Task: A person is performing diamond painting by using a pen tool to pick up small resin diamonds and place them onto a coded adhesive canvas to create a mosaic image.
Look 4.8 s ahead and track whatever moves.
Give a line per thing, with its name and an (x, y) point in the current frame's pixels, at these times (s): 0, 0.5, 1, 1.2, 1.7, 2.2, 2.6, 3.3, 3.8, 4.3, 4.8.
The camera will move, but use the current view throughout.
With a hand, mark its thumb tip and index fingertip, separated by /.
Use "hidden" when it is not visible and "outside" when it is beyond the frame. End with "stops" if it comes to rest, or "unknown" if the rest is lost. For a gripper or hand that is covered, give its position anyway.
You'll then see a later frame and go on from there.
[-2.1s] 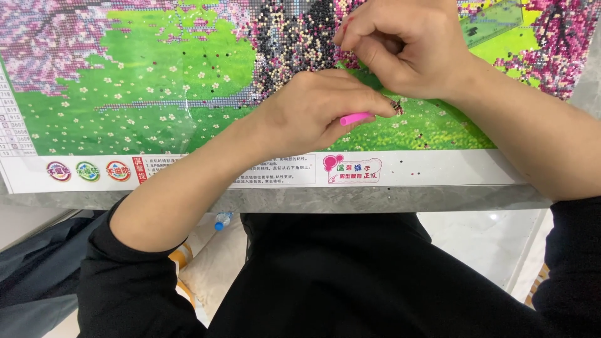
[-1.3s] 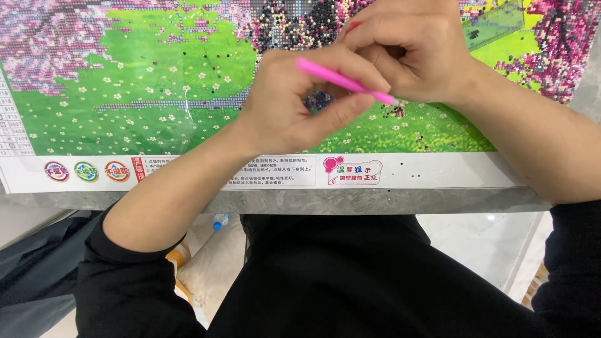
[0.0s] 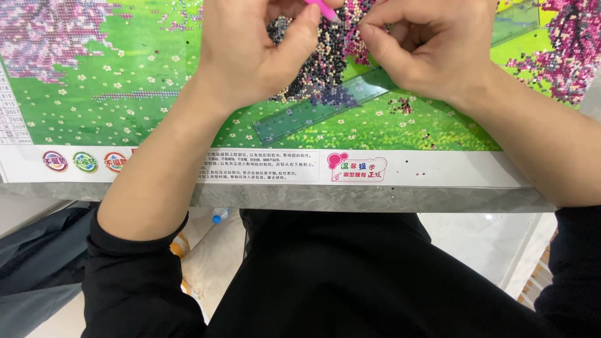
pink diamond painting pen: (323, 8) (320, 10) (323, 15) (324, 16) (326, 17) (324, 16) (322, 9) (362, 105) (367, 117) (366, 113) (363, 108)
left hand: (315, 10)/(326, 3) (327, 27)/(343, 6) (335, 30)/(347, 21) (333, 29)/(347, 20) (333, 30)/(344, 26) (332, 29)/(347, 23) (326, 16)/(340, 12) (373, 110)/(380, 114) (376, 115)/(383, 120) (376, 113)/(384, 114) (376, 110)/(381, 113)
right hand: (365, 22)/(369, 39) (365, 21)/(365, 34) (364, 35)/(363, 50) (358, 38)/(357, 49) (351, 42)/(348, 48) (351, 49)/(347, 50) (347, 51)/(343, 44) (346, 54)/(348, 47) (359, 28)/(360, 42) (372, 15)/(385, 37) (380, 12)/(413, 46)

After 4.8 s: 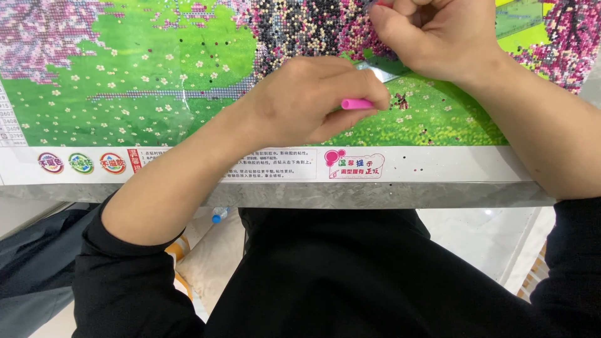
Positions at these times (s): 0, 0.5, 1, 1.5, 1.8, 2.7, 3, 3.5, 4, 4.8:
pink diamond painting pen: (359, 104) (312, 18) (317, 27) (321, 32) (322, 32) (307, 15) (309, 20) (315, 28) (315, 29) (320, 34)
left hand: (371, 106)/(376, 108) (329, 16)/(334, 20) (325, 37)/(334, 31) (329, 45)/(337, 36) (330, 44)/(335, 40) (324, 24)/(335, 27) (327, 29)/(335, 26) (325, 36)/(337, 35) (329, 40)/(340, 36) (332, 43)/(344, 43)
right hand: (375, 6)/(408, 41) (375, 20)/(401, 45) (385, 37)/(375, 46) (368, 42)/(340, 46) (359, 52)/(349, 50) (362, 59)/(349, 55) (363, 64)/(346, 52) (363, 72)/(343, 60) (360, 71)/(344, 60) (363, 66)/(346, 49)

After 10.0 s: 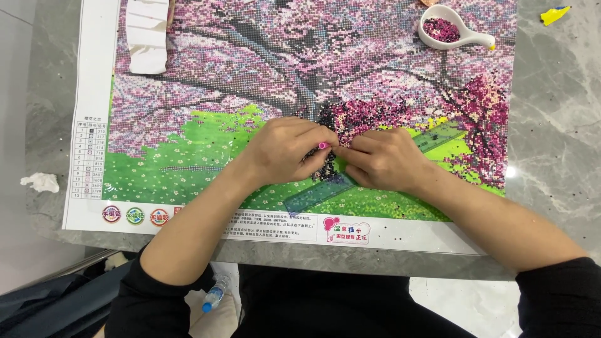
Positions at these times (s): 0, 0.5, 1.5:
pink diamond painting pen: (324, 146) (325, 148) (293, 109)
transparent green ruler: (370, 168) (370, 168) (382, 149)
left hand: (330, 146)/(333, 148) (332, 145)/(335, 147) (294, 110)/(313, 105)
right hand: (345, 157)/(341, 154) (348, 158)/(344, 157) (344, 167)/(338, 167)

